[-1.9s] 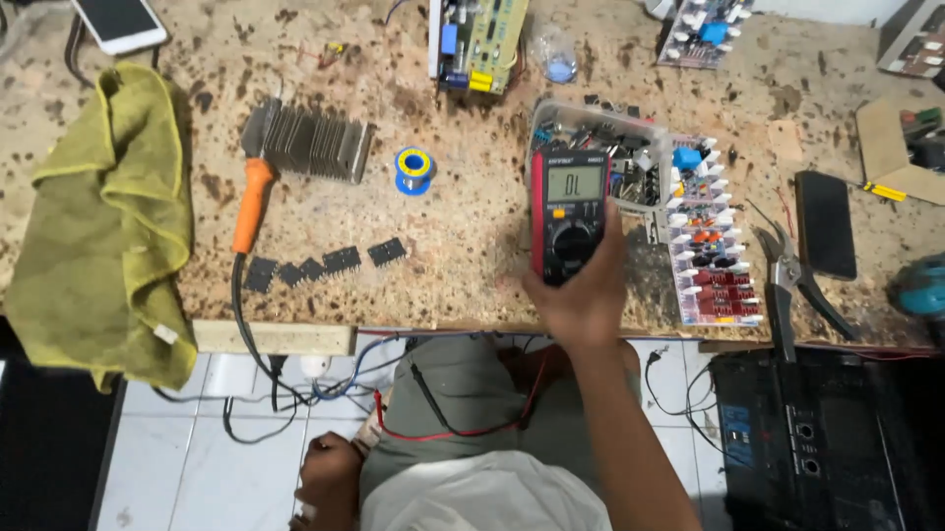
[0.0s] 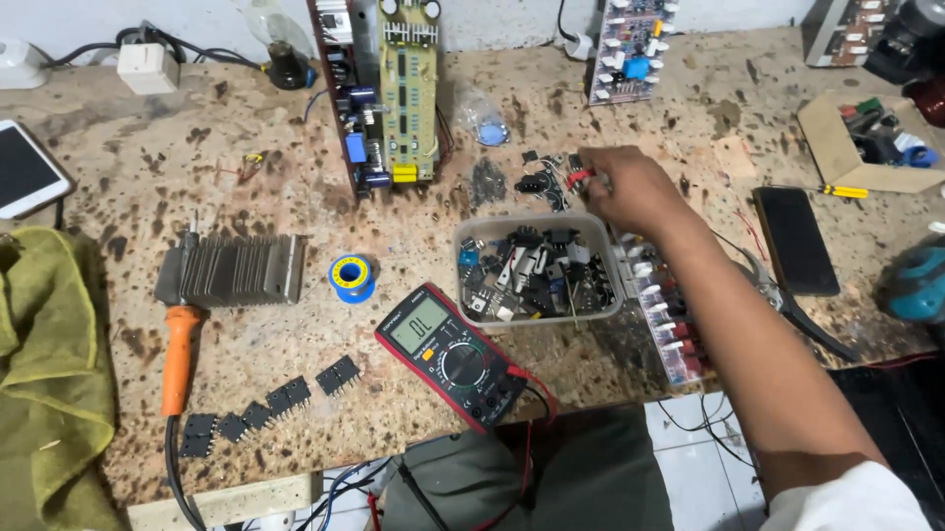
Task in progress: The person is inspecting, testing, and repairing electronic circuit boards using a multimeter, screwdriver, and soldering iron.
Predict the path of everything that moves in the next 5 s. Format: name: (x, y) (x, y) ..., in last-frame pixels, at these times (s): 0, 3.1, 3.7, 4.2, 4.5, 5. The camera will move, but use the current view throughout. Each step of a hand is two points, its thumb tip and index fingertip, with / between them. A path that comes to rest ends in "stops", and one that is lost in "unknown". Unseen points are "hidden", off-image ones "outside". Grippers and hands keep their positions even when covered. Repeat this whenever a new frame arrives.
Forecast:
small clear bag with blue component: (486, 122) (486, 122) (500, 81) (557, 341) outside outside
red RCA connector strip: (579, 177) hidden hidden (613, 237) (613, 237) hidden
right hand: (591, 187)/(585, 172) (521, 77)/(513, 70) (514, 58)/(520, 54) (621, 363)/(607, 374) outside outside

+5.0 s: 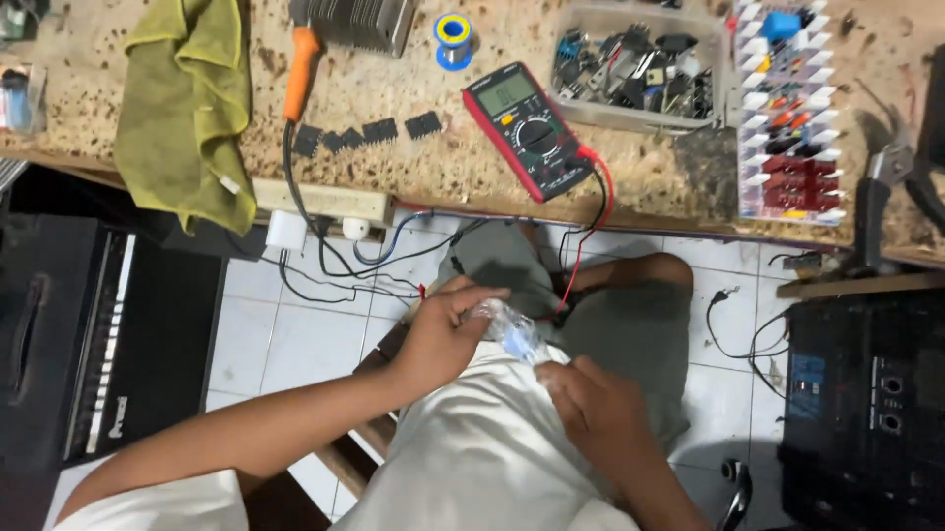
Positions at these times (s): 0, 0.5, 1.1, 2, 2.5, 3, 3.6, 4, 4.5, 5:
small clear bag with blue component: (512, 332) (507, 321) (523, 300) (521, 311) (515, 318) (513, 316) (520, 316) (504, 329) (525, 328) (506, 333)
left hand: (488, 315)/(511, 296) (494, 326)/(505, 305) (504, 345)/(515, 331) (503, 337)/(490, 344) (501, 330)/(493, 341) (496, 325)/(491, 333) (502, 332)/(495, 336) (501, 324)/(495, 332) (520, 346)/(524, 308) (496, 327)/(518, 289)
right hand: (556, 383)/(539, 374) (520, 349)/(497, 343) (518, 331)/(510, 326) (536, 320)/(534, 315) (510, 346)/(517, 317) (514, 346)/(523, 321) (521, 339)/(527, 318) (510, 350)/(514, 322) (528, 341)/(536, 344) (516, 335)/(507, 317)

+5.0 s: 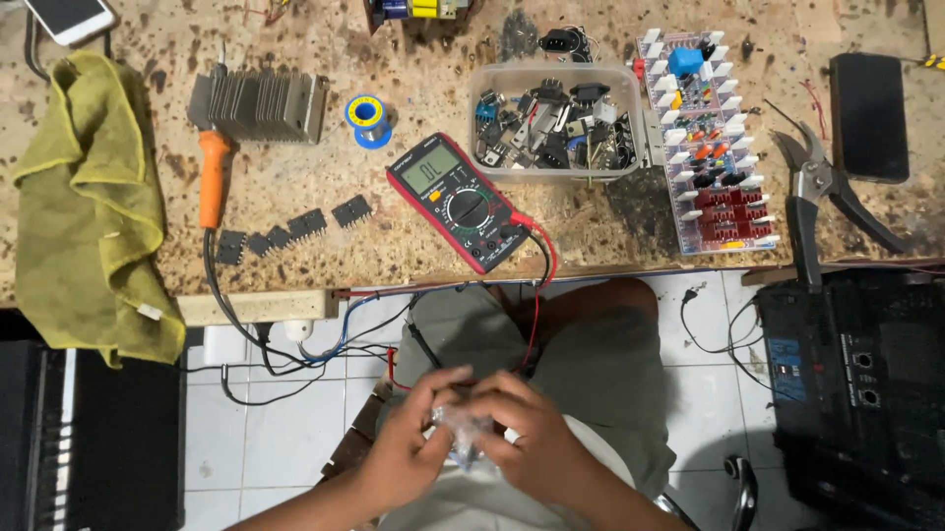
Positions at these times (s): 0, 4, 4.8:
red and black multimeter: (456, 202) (456, 202) (880, 276)
left hand: (454, 424)/(469, 380) (452, 252)/(443, 225) (481, 318)/(484, 305)
right hand: (474, 434)/(461, 416) (545, 267)/(589, 173) (933, 364)/outside

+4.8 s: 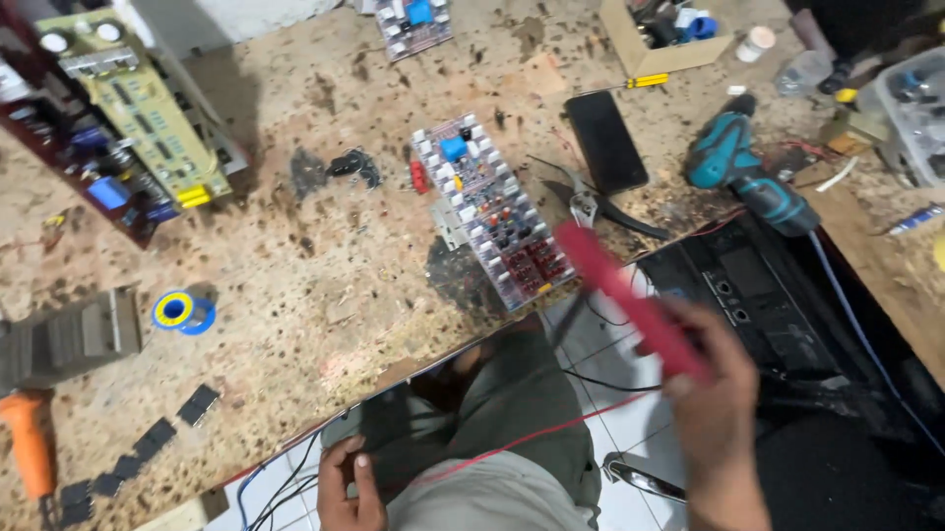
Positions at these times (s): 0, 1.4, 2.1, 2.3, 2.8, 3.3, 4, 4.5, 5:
bunch of black power transistors: (139, 451) (139, 451) (139, 451) (139, 451) (130, 459) (88, 495) (78, 506) (91, 505) (94, 503)
left hand: (357, 457)/(359, 439) (245, 430)/(253, 402) outside outside outside outside outside outside outside
right hand: (669, 379)/(663, 304) (526, 121)/(528, 103) (151, 458)/(127, 432) (175, 446)/(158, 425) (94, 492)/(71, 463) outside/(8, 513) outside/(32, 517) outside/(47, 520) outside/(80, 508)

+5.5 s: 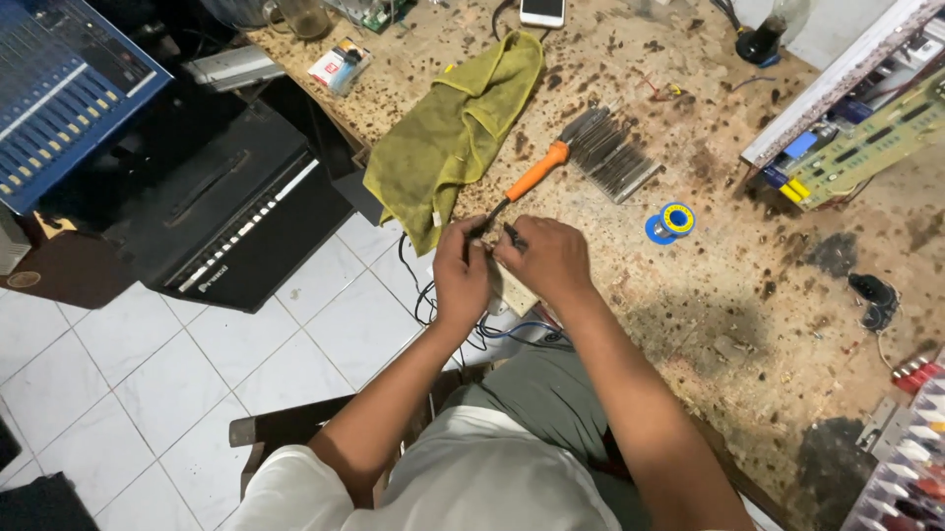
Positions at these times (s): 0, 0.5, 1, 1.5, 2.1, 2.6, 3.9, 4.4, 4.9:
bunch of black power transistors: (511, 236) (519, 271) (527, 305) (472, 284) (512, 315) (510, 319) (459, 264) (434, 202) (412, 148)
left hand: (474, 240)/(484, 219) (511, 245)/(530, 236) (517, 266)/(534, 274) (462, 249)/(482, 252) (504, 280)/(533, 281) (499, 276)/(519, 284) (458, 231)/(459, 239) (392, 51)/(384, 82) (474, 74)/(456, 57)
right hand: (502, 235)/(527, 246) (627, 183)/(621, 205) (591, 257)/(560, 254) (575, 256)/(571, 241) (594, 263)/(584, 240) (603, 296)/(589, 301) (532, 325)/(528, 312) (695, 354)/(692, 344) (748, 353)/(733, 337)

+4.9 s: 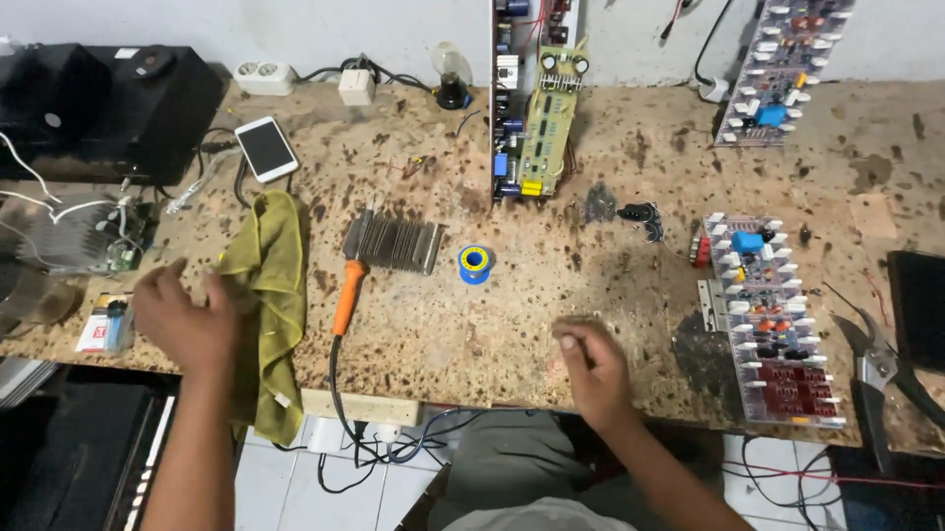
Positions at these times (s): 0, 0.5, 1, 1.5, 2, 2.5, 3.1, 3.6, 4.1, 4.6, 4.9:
bunch of black power transistors: (218, 353) (175, 322) stops
amplifier board assembly with aluminium heatsink: (534, 91) (533, 76) (534, 37) (551, 89) (761, 246) (581, 358) (545, 392) (537, 415) (535, 397) (530, 380) (551, 385)
left hand: (214, 272)/(191, 266) (351, 316)/(336, 303) (345, 313)/(334, 303) (342, 319)/(331, 309) (406, 349)/(388, 305) (519, 460)/(559, 443) (542, 523)/(546, 515) outside/(577, 523) (582, 496)/outside (590, 469)/(575, 503) (588, 474)/(605, 482)
right hand: (567, 336)/(553, 328) (592, 80)/(587, 88) (529, 20)/(534, 38) (523, 80)/(532, 94) (694, 284)/(697, 294) (667, 373)/(648, 368) (639, 393)/(617, 348) (600, 391)/(582, 335) (595, 376)/(566, 321) (591, 354)/(556, 306) (686, 371)/(681, 330)

